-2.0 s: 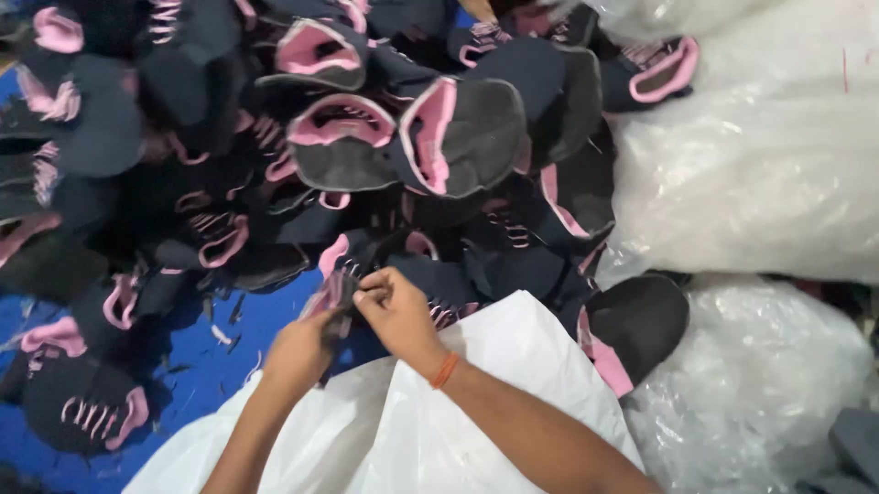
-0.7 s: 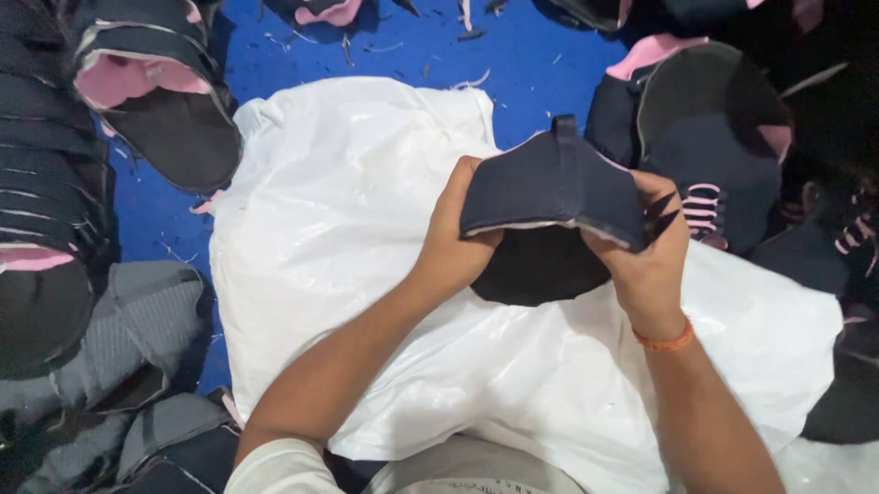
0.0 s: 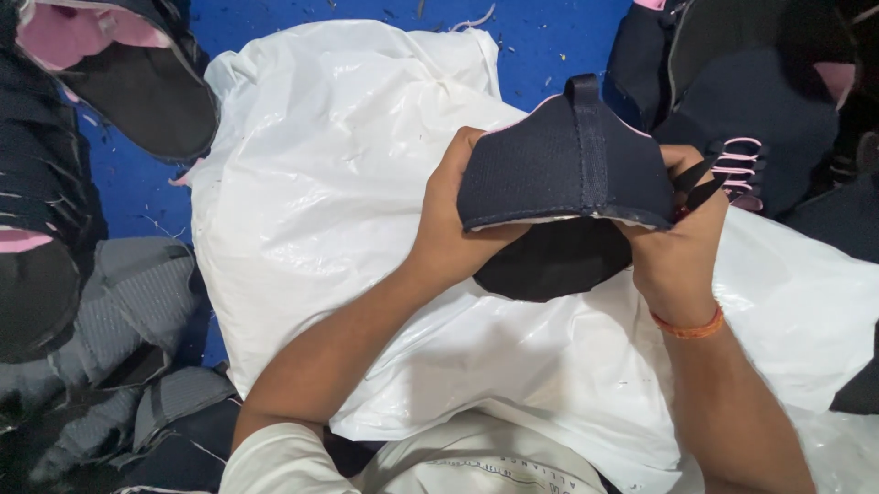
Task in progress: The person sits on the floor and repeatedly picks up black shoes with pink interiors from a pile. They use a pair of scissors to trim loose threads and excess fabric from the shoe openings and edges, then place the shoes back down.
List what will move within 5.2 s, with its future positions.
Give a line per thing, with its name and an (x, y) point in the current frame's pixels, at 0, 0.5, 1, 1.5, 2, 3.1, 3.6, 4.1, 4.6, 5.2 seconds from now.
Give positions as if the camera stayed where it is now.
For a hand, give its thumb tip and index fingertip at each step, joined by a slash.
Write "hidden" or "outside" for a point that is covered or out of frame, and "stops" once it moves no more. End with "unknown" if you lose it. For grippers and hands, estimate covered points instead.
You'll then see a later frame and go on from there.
small thread scissors with red handle: (698, 185) (697, 189) (689, 186) (626, 183) (634, 175) (580, 197) (612, 189) (773, 141) (703, 154) (671, 187)
dark shoe upper with pink lining: (566, 192) (568, 195) (559, 195) (223, 101) (180, 77) (127, 62) (123, 78) stops
dark shoe upper with pink lining: hidden hidden hidden hidden hidden outside outside outside (559, 221) (560, 214)
left hand: (540, 211)/(513, 156) (534, 217)/(512, 160) (529, 219)/(505, 158) (137, 124)/(45, 32) (105, 72)/(75, 52) (253, 85)/(195, 54) outside (565, 90)/outside (496, 198)/(491, 199) (465, 252)/(510, 113)
right hand: (594, 194)/(626, 167) (594, 200)/(630, 170) (589, 197)/(621, 168) (565, 196)/(592, 154) (586, 186)/(596, 176) (553, 207)/(558, 179) (582, 190)/(592, 165) (735, 118)/(735, 97) (683, 152)/(649, 116) (605, 194)/(637, 144)

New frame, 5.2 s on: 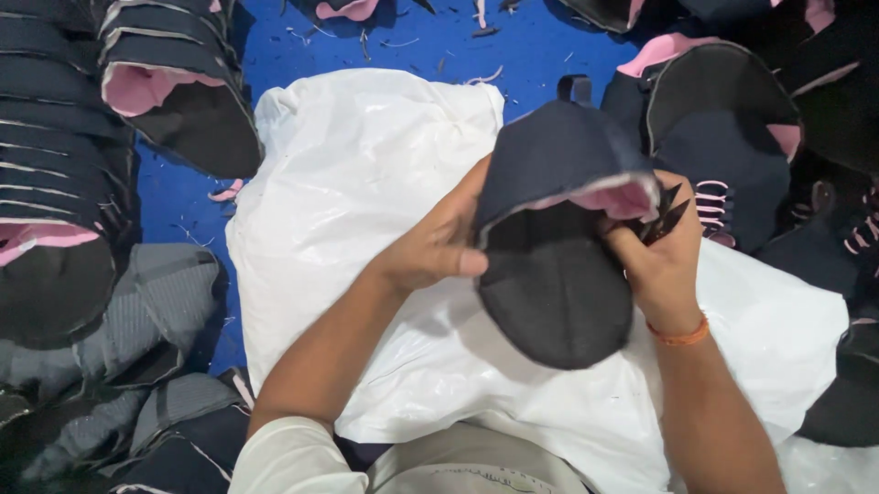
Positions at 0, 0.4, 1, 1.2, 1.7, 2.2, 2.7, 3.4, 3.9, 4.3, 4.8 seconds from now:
small thread scissors with red handle: (663, 220) (637, 215) (649, 203) (653, 200) (618, 195) (640, 192) (634, 189) (592, 211) (683, 203) (749, 203) (712, 174)
dark shoe upper with pink lining: (563, 226) (544, 226) (551, 228) (552, 226) (504, 216) (220, 142) (192, 133) (188, 96) (191, 139) stops
dark shoe upper with pink lining: hidden hidden hidden hidden hidden hidden hidden hidden hidden outside (553, 142)
left hand: (477, 263)/(520, 146) (533, 222)/(530, 160) (528, 231)/(533, 167) (530, 229)/(530, 159) (499, 167)/(487, 121) (189, 153)/(157, 144) (168, 140)/(101, 147) (274, 92)/(207, 69) (478, 50)/(487, 1) (704, 11)/outside (493, 114)/(525, 44)
right hand: (603, 223)/(632, 180) (588, 229)/(604, 194) (591, 221)/(604, 188) (593, 220)/(608, 184) (564, 227)/(579, 151) (597, 203)/(602, 186) (593, 204)/(599, 194) (567, 215)/(572, 197) (650, 176)/(655, 175) (710, 180)/(713, 181) (646, 172)/(686, 136)

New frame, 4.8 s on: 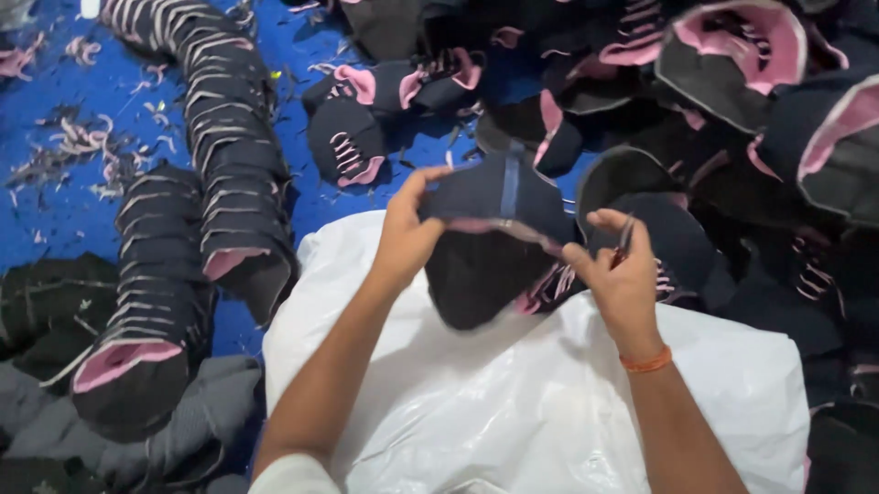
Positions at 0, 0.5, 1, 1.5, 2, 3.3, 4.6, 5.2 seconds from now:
small thread scissors with red handle: (622, 244) (594, 283) (602, 267) (609, 267) (578, 267) hidden hidden (626, 259)
dark shoe upper with pink lining: (492, 233) (515, 276) (521, 279) (519, 281) (491, 282) (483, 322) (509, 281) (540, 280)
left hand: (446, 219)/(457, 173) (483, 288)/(502, 265) (485, 296)/(481, 249) (482, 294)/(481, 246) (494, 290)/(496, 274) (491, 299)/(501, 283) (478, 292)/(454, 235) (502, 273)/(488, 206)
right hand: (569, 248)/(595, 219) (548, 281)/(556, 244) (557, 275)/(566, 255) (575, 300)/(567, 271) (543, 279)/(544, 250) (523, 313)/(519, 269) (567, 263)/(574, 238) (580, 249)/(609, 223)

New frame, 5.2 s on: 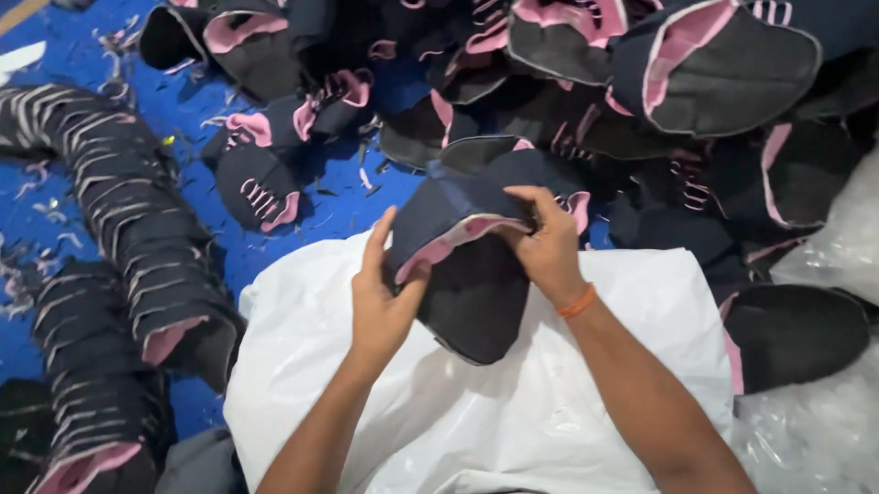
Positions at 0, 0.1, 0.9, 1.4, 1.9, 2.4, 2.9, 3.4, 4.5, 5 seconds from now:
small thread scissors with red handle: (533, 220) (533, 220) (551, 217) (571, 211) (593, 205) (592, 230) (545, 218) (521, 226) (527, 231) (536, 251)
dark shoe upper with pink lining: (463, 261) (462, 263) (582, 87) hidden hidden hidden hidden hidden hidden hidden
dark shoe upper with pink lining: (566, 34) (566, 34) (566, 34) (566, 34) (566, 34) (566, 132) (490, 275) (471, 291) (470, 294) (461, 295)
left hand: (424, 264)/(392, 206) (425, 266)/(394, 206) (543, 111)/(504, 75) (666, 213)/(710, 140) (491, 209)/(484, 182) (544, 175)/(568, 144) (480, 355)/(509, 309) (433, 292)/(406, 233) (427, 310)/(401, 231) (412, 300)/(389, 239)
right hand: (492, 224)/(507, 192) (507, 220)/(511, 193) (530, 200)/(533, 204) (561, 214)/(557, 215) (591, 176)/(571, 180) (620, 169)/(590, 178) (525, 245)/(512, 211) (485, 260)/(485, 231) (500, 287)/(486, 233) (491, 285)/(489, 230)

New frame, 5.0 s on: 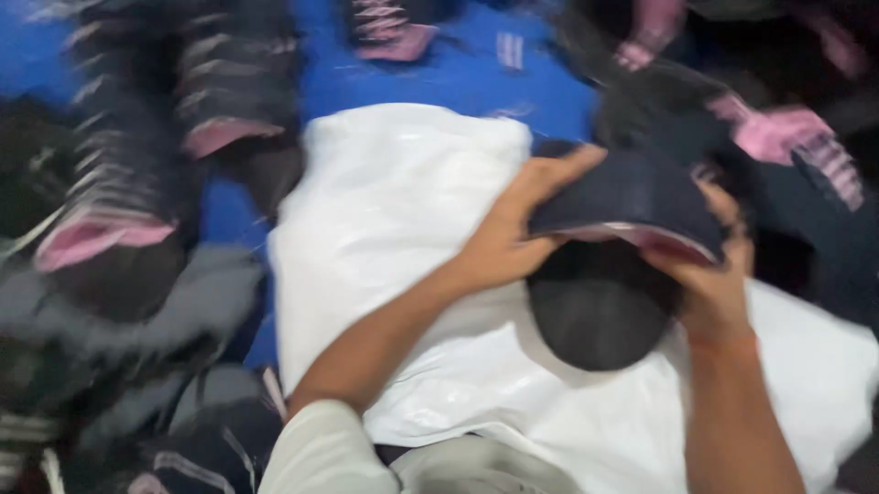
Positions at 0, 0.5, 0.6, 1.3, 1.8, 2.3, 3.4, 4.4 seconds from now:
small thread scissors with red handle: (705, 236) (680, 248) (663, 257) (721, 195) (745, 210) (729, 214) (631, 251) (685, 239)
dark shoe upper with pink lining: (615, 254) (274, 181) (280, 167) (268, 171) (257, 175) stops
dark shoe upper with pink lining: (385, 25) (385, 25) (385, 25) (385, 25) (385, 25) outside (584, 233) (576, 234)
left hand: (560, 236)/(592, 155) (220, 176)/(209, 152) (219, 156)/(207, 134) (289, 100)/(280, 58) (387, 34)/outside (417, 9)/outside (575, 214)/(574, 119) (527, 220)/(546, 151)
right hand: (648, 256)/(681, 190) (678, 192)/(673, 195) (664, 199)/(664, 192) (665, 187)/(670, 181) (701, 193)/(709, 190) (684, 200)/(690, 195) (599, 279)/(592, 216) (637, 276)/(622, 212)

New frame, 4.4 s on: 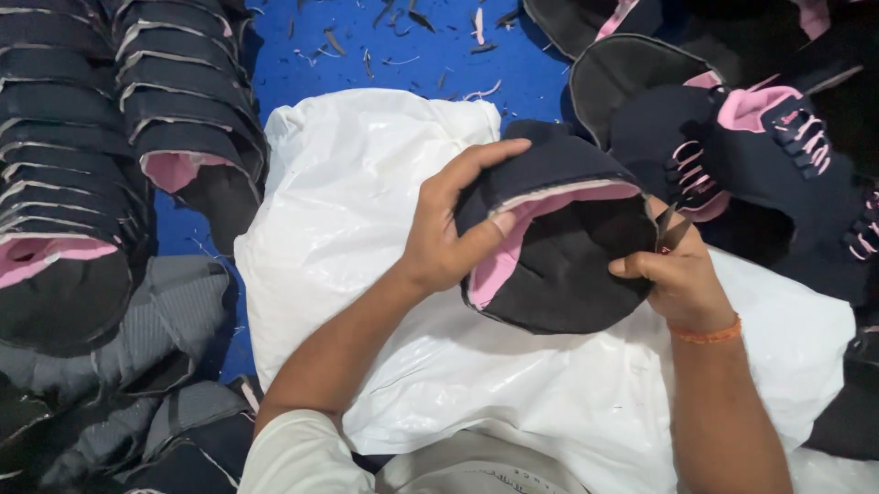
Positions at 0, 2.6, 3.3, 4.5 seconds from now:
small thread scissors with red handle: (669, 229) hidden (748, 232) (738, 220)
dark shoe upper with pink lining: (635, 89) (635, 89) (633, 109) (600, 171)
left hand: (504, 225)/(520, 146) (464, 157)/(466, 112) (604, 106)/(592, 70) (528, 230)/(517, 185)
right hand: (621, 270)/(602, 203) (679, 170)/(678, 169) (738, 197)/(732, 186) (676, 260)/(749, 144)

